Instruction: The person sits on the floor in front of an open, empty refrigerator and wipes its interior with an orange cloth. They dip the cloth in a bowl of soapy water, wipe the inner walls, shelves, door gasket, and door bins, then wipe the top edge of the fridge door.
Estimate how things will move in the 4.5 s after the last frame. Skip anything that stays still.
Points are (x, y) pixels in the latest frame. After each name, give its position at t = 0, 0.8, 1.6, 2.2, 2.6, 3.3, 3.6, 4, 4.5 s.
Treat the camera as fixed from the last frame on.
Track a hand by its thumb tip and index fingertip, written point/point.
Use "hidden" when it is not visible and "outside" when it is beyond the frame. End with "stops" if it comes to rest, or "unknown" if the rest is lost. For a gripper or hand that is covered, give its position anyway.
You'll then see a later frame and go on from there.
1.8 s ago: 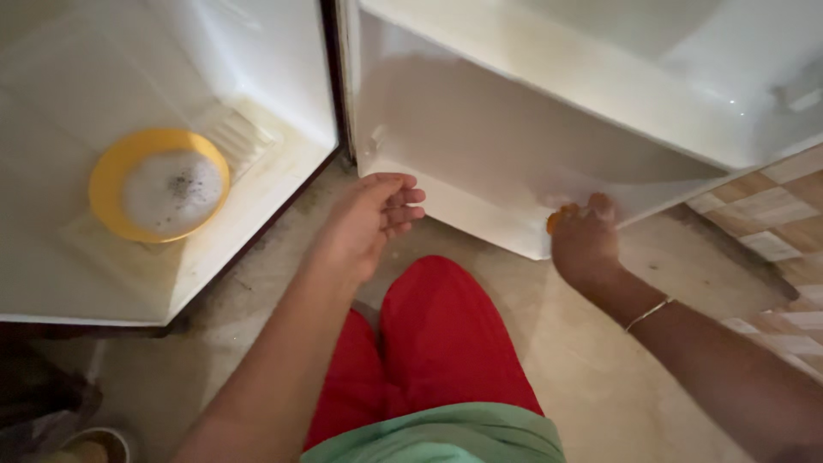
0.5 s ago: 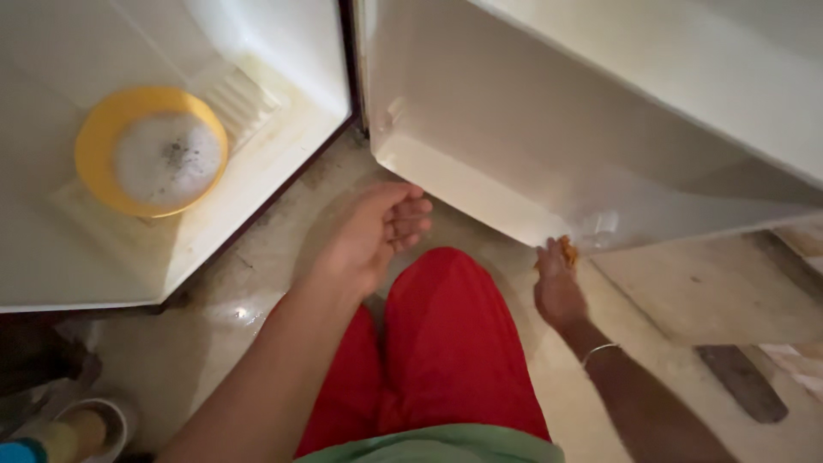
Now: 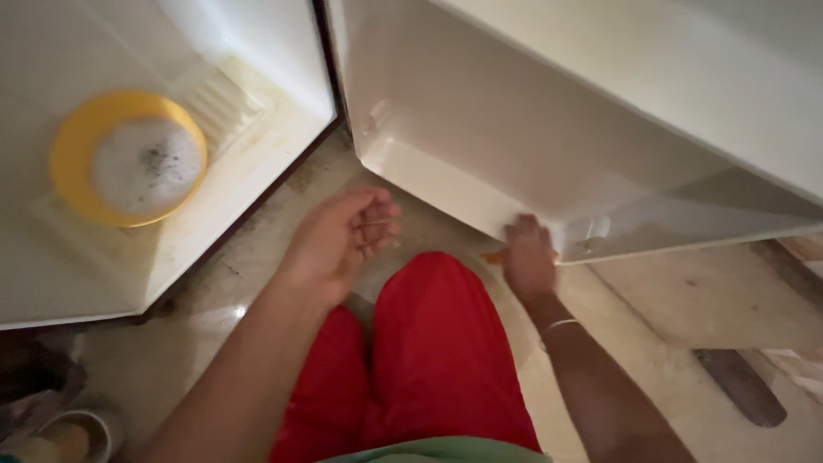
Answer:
orange cloth: (495, 257) (354, 207) (253, 170) (183, 145) (181, 165) (153, 153) (189, 138) (486, 179) (570, 234)
left hand: (365, 193)/(385, 199) (340, 218)/(349, 208) (179, 234)/(191, 232) (171, 223)/(191, 222) (168, 221)/(189, 217) (170, 218)/(186, 214) (171, 212)/(187, 207) (215, 194)/(231, 194) (385, 85)/(339, 51)
right hand: (511, 247)/(510, 227) (382, 190)/(385, 188) (232, 198)/(222, 200) (170, 157)/(170, 138) (160, 144)/(173, 153) (161, 159)/(152, 146) (182, 153)/(177, 117) (482, 187)/(483, 173) (529, 247)/(540, 205)

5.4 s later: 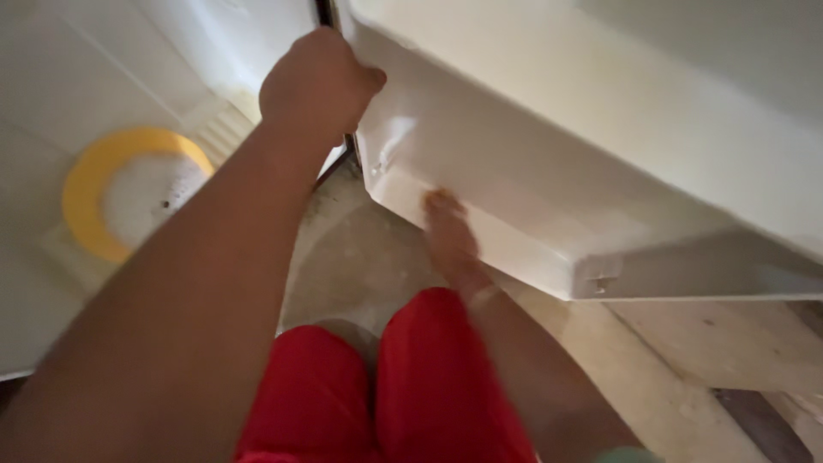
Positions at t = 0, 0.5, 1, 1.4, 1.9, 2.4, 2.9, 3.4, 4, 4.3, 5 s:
orange cloth: (437, 199) (503, 248) (542, 260) (497, 227) (521, 240) (456, 167) (384, 182) (371, 180) (442, 202) (397, 172) (439, 195)
left hand: (371, 77)/(351, 103) (366, 79)/(343, 96) (363, 80)/(344, 105) (361, 79)/(341, 107) (362, 73)/(347, 85) (361, 73)/(349, 73) (363, 73)/(350, 69) (361, 73)/(353, 73) (370, 71)/(357, 71) (369, 73)/(361, 71) (363, 66)/(356, 62)
right hand: (434, 223)/(430, 190) (501, 279)/(501, 241) (544, 297)/(539, 271) (475, 220)/(498, 215) (524, 252)/(524, 235) (458, 176)/(455, 156) (386, 182)/(385, 164) (368, 197)/(379, 156) (442, 220)/(441, 195) (393, 202)/(388, 178) (429, 213)/(423, 200)

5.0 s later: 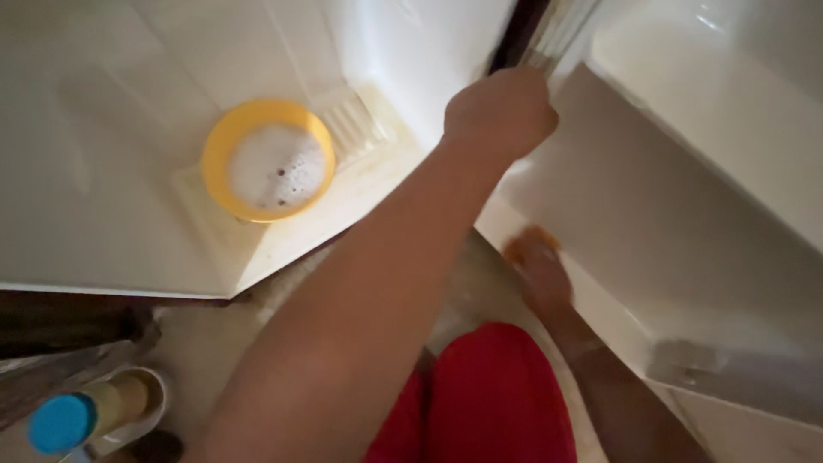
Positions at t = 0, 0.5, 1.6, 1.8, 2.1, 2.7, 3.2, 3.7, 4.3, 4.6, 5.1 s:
orange cloth: (530, 243) (542, 262) (586, 327) (510, 240) (526, 260) (505, 242) hidden hidden (494, 136) (492, 153) (516, 134)
left hand: (539, 114)/(527, 109) (529, 112)/(515, 114) (523, 110)/(504, 127) (527, 115)/(506, 131) (523, 119)/(500, 137) (545, 124)/(528, 118) (544, 137)/(525, 144) (547, 128)/(519, 139) (416, 91)/(400, 115) (373, 188)/(366, 201) (392, 219)/(390, 230)
right hand: (516, 258)/(512, 244) (536, 281)/(546, 250) (589, 343)/(583, 314) (494, 259)/(491, 233) (520, 277)/(525, 255) (498, 262)/(493, 238) (474, 211)/(468, 194) (422, 231)/(420, 220) (475, 186)/(487, 163) (480, 190)/(489, 177) (492, 184)/(494, 142)

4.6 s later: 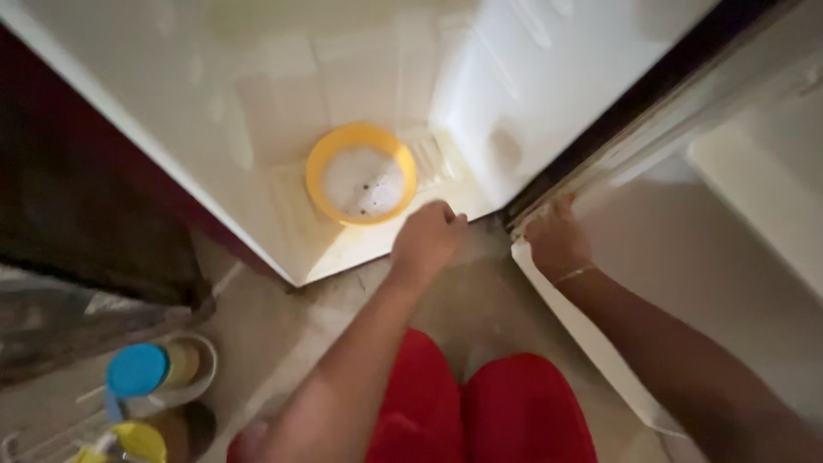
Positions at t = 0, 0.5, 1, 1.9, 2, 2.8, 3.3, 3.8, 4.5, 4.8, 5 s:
orange cloth: (556, 206) (585, 196) (584, 202) hidden hidden hidden (595, 420) (661, 441) (740, 449) outside outside
left hand: (464, 217)/(451, 225) (469, 245)/(461, 253) (473, 248)/(464, 259) (463, 263)/(466, 283) (477, 269)/(479, 290) (595, 325)/(588, 336) (613, 309)/(614, 325) (653, 347)/(650, 364) (723, 370)/(717, 387) (764, 386)/(753, 403) (789, 387)/(776, 405)
right hand: (539, 235)/(548, 225) (555, 233)/(563, 198) (560, 236)/(566, 233) (537, 330)/(543, 310) (555, 361)/(562, 344) (599, 462)/outside (610, 425)/(602, 418) (659, 445)/(659, 429) (716, 448)/(734, 440) outside outside

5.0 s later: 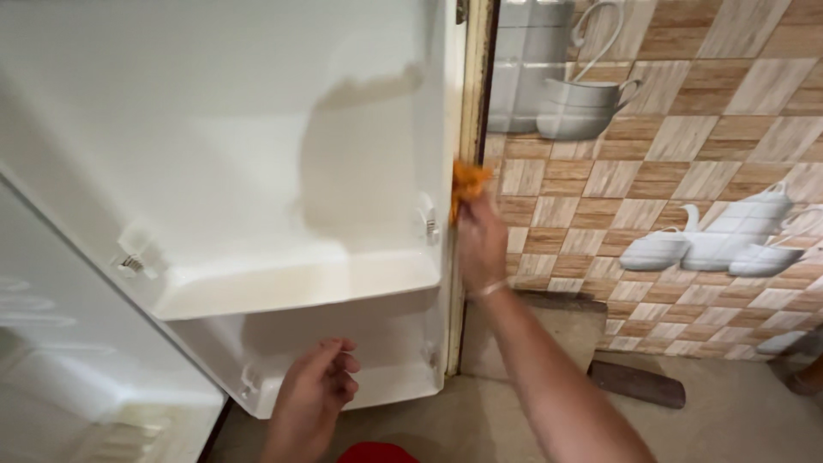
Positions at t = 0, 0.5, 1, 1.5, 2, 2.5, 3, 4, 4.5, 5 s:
orange cloth: (468, 181) (467, 144) (454, 158) (457, 192) (458, 150) (470, 29) (480, 62) (485, 30) outside outside
left hand: (332, 345)/(348, 351) (338, 346)/(356, 353) (316, 323)/(337, 330) (317, 317)/(334, 326) (311, 311)/(330, 319) (288, 314)/(309, 322) (313, 307)/(325, 316) (298, 58)/outside (309, 62)/outside (312, 69)/outside
right hand: (468, 215)/(456, 182) (455, 181)/(441, 170) (441, 182)/(435, 148) (441, 211)/(443, 175) (437, 174)/(431, 166) (445, 59)/(453, 3) (447, 96)/(444, 71) (458, 53)/outside outside outside

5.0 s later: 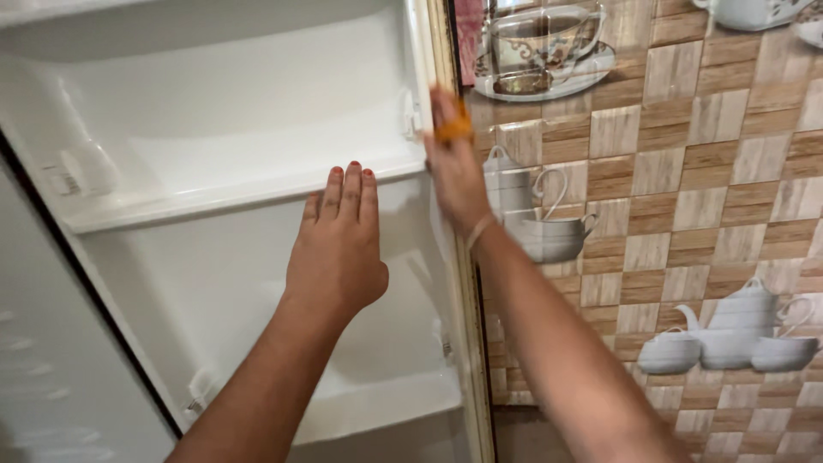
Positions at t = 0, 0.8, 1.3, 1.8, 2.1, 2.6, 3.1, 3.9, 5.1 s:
orange cloth: (453, 126) (451, 127) (462, 181) (308, 159) (124, 184) (221, 178) (404, 142) (97, 202) (357, 176)
left hand: (355, 245)/(362, 173) (362, 249)/(362, 179) (352, 262)/(363, 183) (222, 308)/(166, 240) (131, 347)/(65, 287) (126, 347)/(66, 294) (229, 329)/(183, 273) (160, 390)/(110, 341) (223, 375)/(177, 329)
right hand: (427, 138)/(438, 87) (425, 132)/(436, 85) (436, 177)/(433, 159) (267, 186)/(285, 184) (108, 221)/(117, 226) (198, 203)/(207, 207) (366, 171)/(379, 160) (93, 257)/(52, 214) (372, 180)/(373, 178)

